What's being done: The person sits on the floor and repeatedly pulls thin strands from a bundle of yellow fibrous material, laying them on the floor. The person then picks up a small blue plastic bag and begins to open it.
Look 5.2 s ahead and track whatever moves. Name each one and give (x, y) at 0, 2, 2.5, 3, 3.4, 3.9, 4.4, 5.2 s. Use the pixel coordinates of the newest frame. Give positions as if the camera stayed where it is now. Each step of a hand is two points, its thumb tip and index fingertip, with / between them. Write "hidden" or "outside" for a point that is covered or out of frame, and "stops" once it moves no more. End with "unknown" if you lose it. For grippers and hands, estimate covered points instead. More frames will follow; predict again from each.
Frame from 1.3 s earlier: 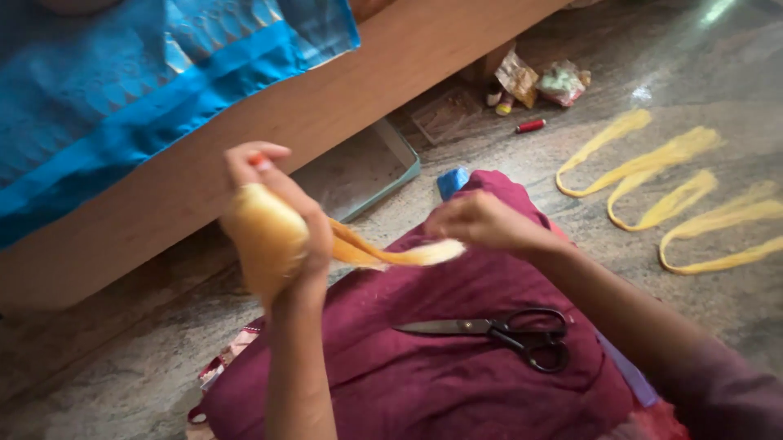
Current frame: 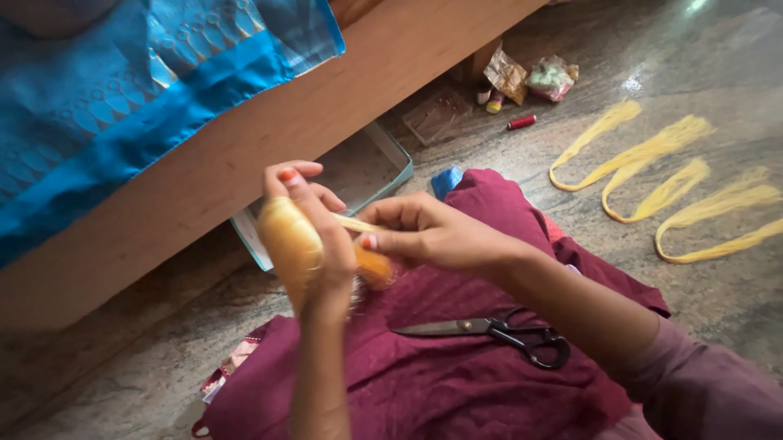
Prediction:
large yellow fiber bundle: (294, 242) (409, 312) (277, 264) (293, 247) (296, 242) (285, 243) stops
thin yellow fiber strand: (357, 226) (730, 264) stops
left hand: (291, 171)/(319, 173) (341, 315)/(370, 289) (320, 184)/(358, 167) (322, 176)/(358, 159) (314, 171)/(349, 157) (305, 174)/(342, 159) (297, 173)/(332, 159) (308, 176)/(343, 162)
right hand: (368, 246)/(339, 234) (525, 204)/(523, 191) (352, 245)/(354, 239) (362, 252)/(350, 232) (369, 225)/(351, 210) (361, 243)/(366, 233) (346, 253)/(339, 239) (354, 249)/(365, 242)

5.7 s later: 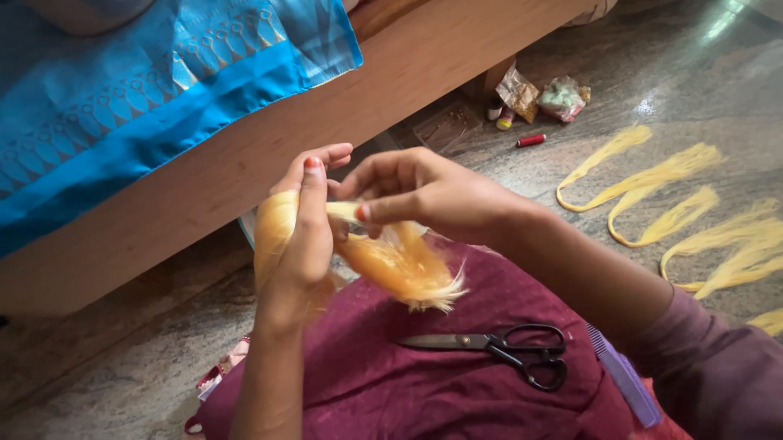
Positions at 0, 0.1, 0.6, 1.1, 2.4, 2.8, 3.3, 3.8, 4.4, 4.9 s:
large yellow fiber bundle: (284, 226) (286, 227) (267, 228) (278, 258) (301, 256) (244, 264) (230, 255) (320, 251) (294, 229) (284, 225)
thin yellow fiber strand: (344, 211) (346, 213) (338, 206) (367, 259) hidden (345, 242) (389, 241) (385, 251) (360, 212) (354, 204)
left hand: (312, 157)/(348, 149) (313, 158)/(347, 150) (284, 157)/(327, 154) (304, 175)/(339, 147) (341, 182)/(342, 138) (218, 181)/(231, 155) (202, 175)/(227, 162) (323, 177)/(332, 161) (306, 158)/(348, 160) (305, 154)/(349, 160)
right hand: (356, 215)/(340, 203) (350, 231)/(339, 222) (367, 215)/(360, 226) (460, 336)/(403, 319) (356, 239)/(333, 228) (408, 259)/(401, 267) (508, 253)/(502, 259) (374, 237)/(356, 243) (364, 228)/(349, 214) (369, 215)/(369, 216)

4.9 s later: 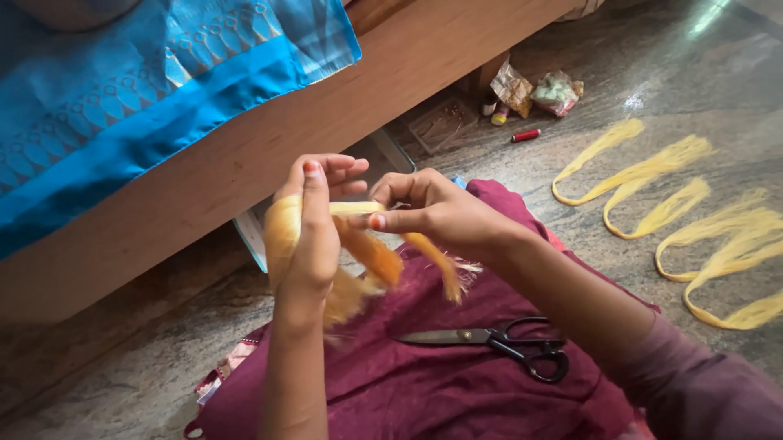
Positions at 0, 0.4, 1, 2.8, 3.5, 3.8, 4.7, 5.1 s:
large yellow fiber bundle: (288, 232) (280, 232) (229, 251) hidden hidden hidden (352, 259) (329, 246)
thin yellow fiber strand: (358, 209) (350, 211) (370, 226) (611, 101) (601, 176) (605, 192) stops
left hand: (308, 159)/(352, 164) (297, 160)/(341, 161) (206, 180)/(228, 163) unknown
right hand: (373, 220)/(372, 221) (373, 221)/(361, 231) (495, 250)/(488, 256) (647, 45)/(650, 58) (556, 219)/(557, 218) (557, 217)/(561, 218) (416, 256)/(416, 244) (409, 259)/(396, 238)

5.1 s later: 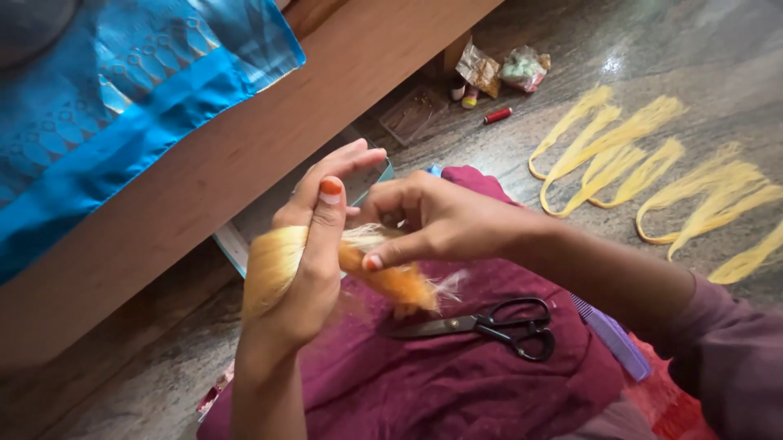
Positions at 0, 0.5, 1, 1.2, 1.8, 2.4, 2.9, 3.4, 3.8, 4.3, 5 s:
large yellow fiber bundle: (281, 260) (268, 246) (266, 242) (263, 240) (265, 241) (253, 244) (272, 244) (273, 240) (251, 244) (257, 304) (236, 340)
thin yellow fiber strand: hidden hidden hidden hidden hidden (331, 217) (345, 215) (342, 209) (332, 221) (373, 285) (391, 312)
left hand: (327, 175)/(362, 142) (309, 161)/(356, 142) (301, 157)/(345, 137) (296, 159)/(341, 140) (289, 164)/(332, 145) (273, 168)/(312, 148) (295, 168)/(332, 153) (294, 166)/(334, 150) (268, 170)/(310, 155) (272, 195)/(331, 185) (284, 215)/(309, 210)
right hand: (371, 263)/(357, 242) (364, 254)/(354, 226) (361, 241)/(349, 225) (363, 244)/(365, 236) (367, 238)/(362, 235) (359, 222)/(355, 234) (352, 237)/(353, 232) (351, 222)/(341, 219) (367, 228)/(361, 239) (479, 359)/(425, 353) (516, 392)/(499, 359)

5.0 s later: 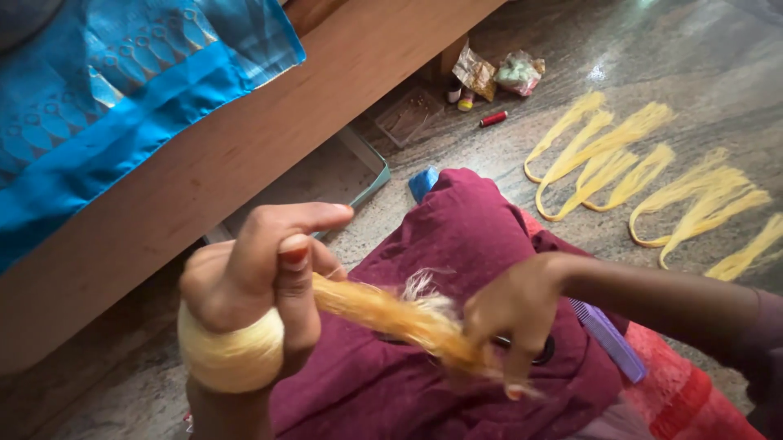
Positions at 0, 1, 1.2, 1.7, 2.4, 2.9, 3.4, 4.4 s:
large yellow fiber bundle: (242, 348) (198, 350) (243, 319) (256, 288) (267, 267) (249, 257) (242, 242) (224, 241)
thin yellow fiber strand: (404, 318) (386, 336) (368, 304) (337, 248) (341, 228) (333, 213) (331, 211) (340, 224)
left hand: (306, 220)/(327, 214) (232, 211)/(251, 210) (292, 205)/(304, 178) (253, 194)/(263, 172) (308, 159)/(326, 148) (281, 154)/(315, 149) (265, 148)/(323, 155) (242, 161)/(291, 150)
right hand: (525, 398)/(506, 364) (510, 357)/(472, 344) (439, 218)/(429, 214) (377, 255)/(366, 268) (360, 244)/(349, 230) (357, 230)/(328, 215) (361, 225)/(354, 228) (402, 251)/(383, 255)

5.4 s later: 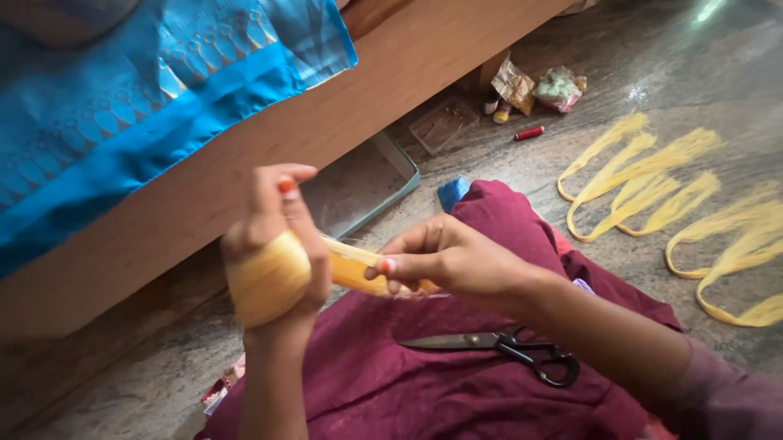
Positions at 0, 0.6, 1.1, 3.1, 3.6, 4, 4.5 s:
large yellow fiber bundle: (273, 279) (235, 266) (350, 258) hidden hidden hidden (342, 298)
thin yellow fiber strand: (352, 253) (403, 249) (452, 252) (683, 137) (635, 210) (655, 205) (655, 205)
left hand: (291, 185)/(306, 172) (209, 176)/(247, 173) (353, 177)/(365, 163) unknown
right hand: (386, 265)/(376, 277) (523, 266)/(517, 270) (423, 245)/(398, 223) (652, 161)/(654, 171) (593, 248)/(596, 245) (533, 198)/(545, 196) (406, 290)/(399, 276)

